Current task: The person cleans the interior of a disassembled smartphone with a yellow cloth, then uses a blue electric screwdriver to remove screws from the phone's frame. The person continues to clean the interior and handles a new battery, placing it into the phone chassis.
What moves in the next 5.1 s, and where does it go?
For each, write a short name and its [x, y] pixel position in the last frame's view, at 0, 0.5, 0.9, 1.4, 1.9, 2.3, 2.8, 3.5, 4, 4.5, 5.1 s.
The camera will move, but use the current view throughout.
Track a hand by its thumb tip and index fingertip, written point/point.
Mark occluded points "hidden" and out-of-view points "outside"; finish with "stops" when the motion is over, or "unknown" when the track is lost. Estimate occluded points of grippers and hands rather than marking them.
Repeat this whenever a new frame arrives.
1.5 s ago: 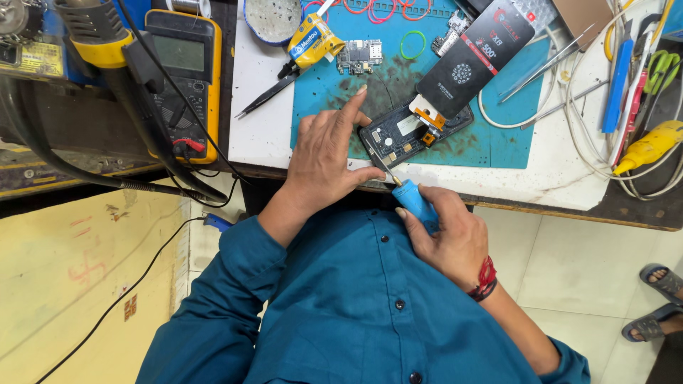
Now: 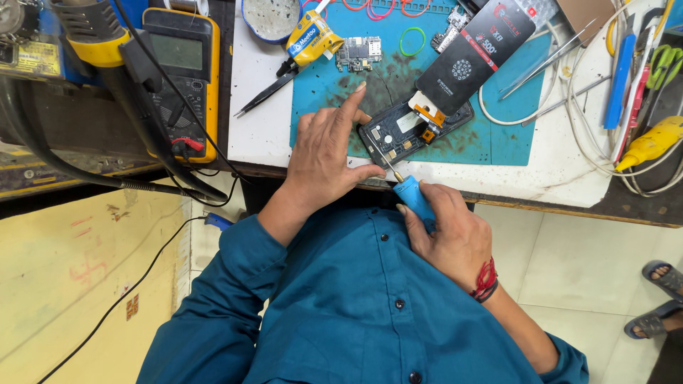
blue electric screwdriver: [414, 199] [419, 197] [415, 199] [414, 198] [413, 199] [414, 198] [413, 197] [432, 180] [442, 138] [447, 130] [449, 220]
disassembled black smartphone: [412, 127] [411, 127] [411, 127] [411, 127] [412, 127] [411, 127] [411, 126] [409, 126] [398, 112] [396, 110] [406, 102]
right hand: [403, 211]/[422, 186] [407, 207]/[428, 184] [405, 209]/[425, 185] [404, 209]/[422, 184] [403, 210]/[422, 184] [404, 209]/[423, 185] [403, 207]/[423, 184] [416, 190]/[433, 166] [434, 143]/[434, 124] [440, 129]/[436, 113] [436, 230]/[456, 206]

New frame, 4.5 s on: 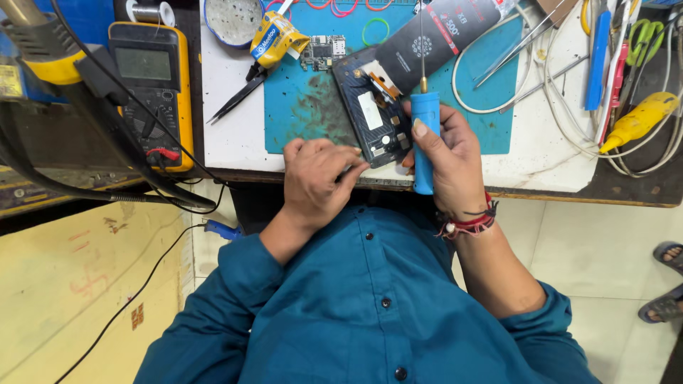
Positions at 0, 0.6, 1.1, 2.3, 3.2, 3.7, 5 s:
blue electric screwdriver: [425, 123] [436, 213] [432, 220] [432, 226] [422, 213] [415, 199] [483, 208]
disassembled black smartphone: [372, 107] [382, 97] stops
left hand: [363, 166]/[356, 165] [375, 154]/[371, 118] [378, 152]/[371, 121] [378, 151]/[370, 122] [378, 151]/[370, 122] [379, 150]/[349, 90] [388, 161]/[381, 134]
right hand: [416, 122]/[414, 106] [424, 225]/[443, 199] [419, 230]/[439, 207] [419, 235]/[436, 212] [410, 221]/[424, 200] [403, 207]/[419, 184] [471, 216]/[494, 196]

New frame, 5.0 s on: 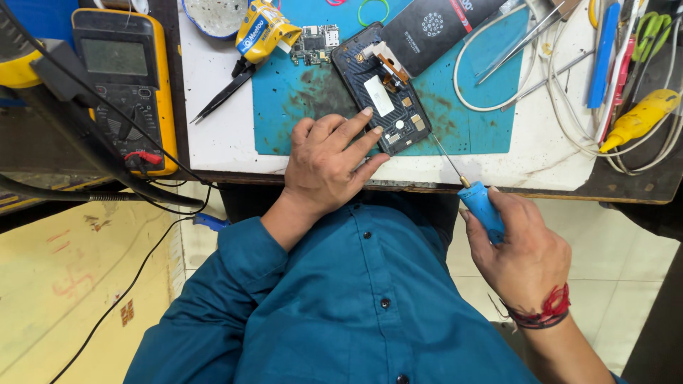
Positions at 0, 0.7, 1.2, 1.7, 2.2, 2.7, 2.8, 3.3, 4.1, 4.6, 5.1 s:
blue electric screwdriver: [480, 207] [467, 213] [474, 213] [476, 214] [465, 220] [451, 221] [453, 219] [469, 215] [467, 211] [399, 143] [398, 139]
left hand: [384, 158]/[377, 130] [385, 158]/[377, 130] [385, 158]/[377, 130] [385, 158]/[377, 130] [385, 158]/[377, 130] [384, 158]/[376, 130] [384, 158]/[376, 130] [392, 166]/[400, 134] [245, 225]/[230, 203] [351, 149]/[337, 105] [357, 131]/[346, 85]
right hand: [468, 214]/[492, 195] [455, 222]/[480, 203] [462, 222]/[486, 203] [464, 222]/[486, 204] [452, 230]/[475, 209] [438, 232]/[461, 211] [440, 227]/[464, 205] [451, 218]/[481, 201] [450, 214]/[480, 193] [387, 155]/[409, 127] [384, 150]/[406, 123]

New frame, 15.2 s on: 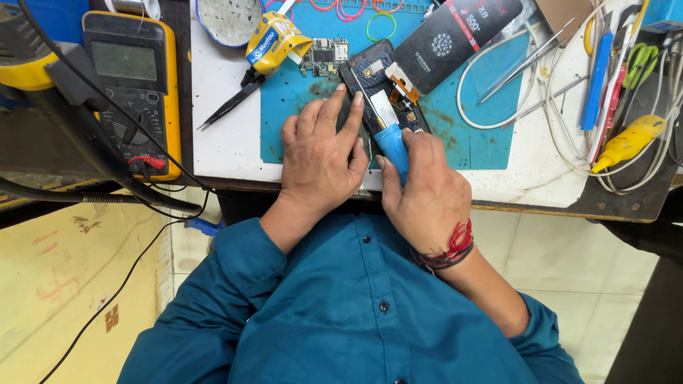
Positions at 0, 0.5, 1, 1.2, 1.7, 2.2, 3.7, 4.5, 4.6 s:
blue electric screwdriver: [392, 147] [396, 145] [398, 145] [397, 148] [394, 155] [396, 159] [400, 168] stops
right hand: [384, 162]/[406, 132] [389, 157]/[413, 131] [389, 158]/[413, 131] [389, 162]/[414, 134] [384, 169]/[406, 141] [387, 169]/[412, 143] [389, 180]/[411, 155] stops

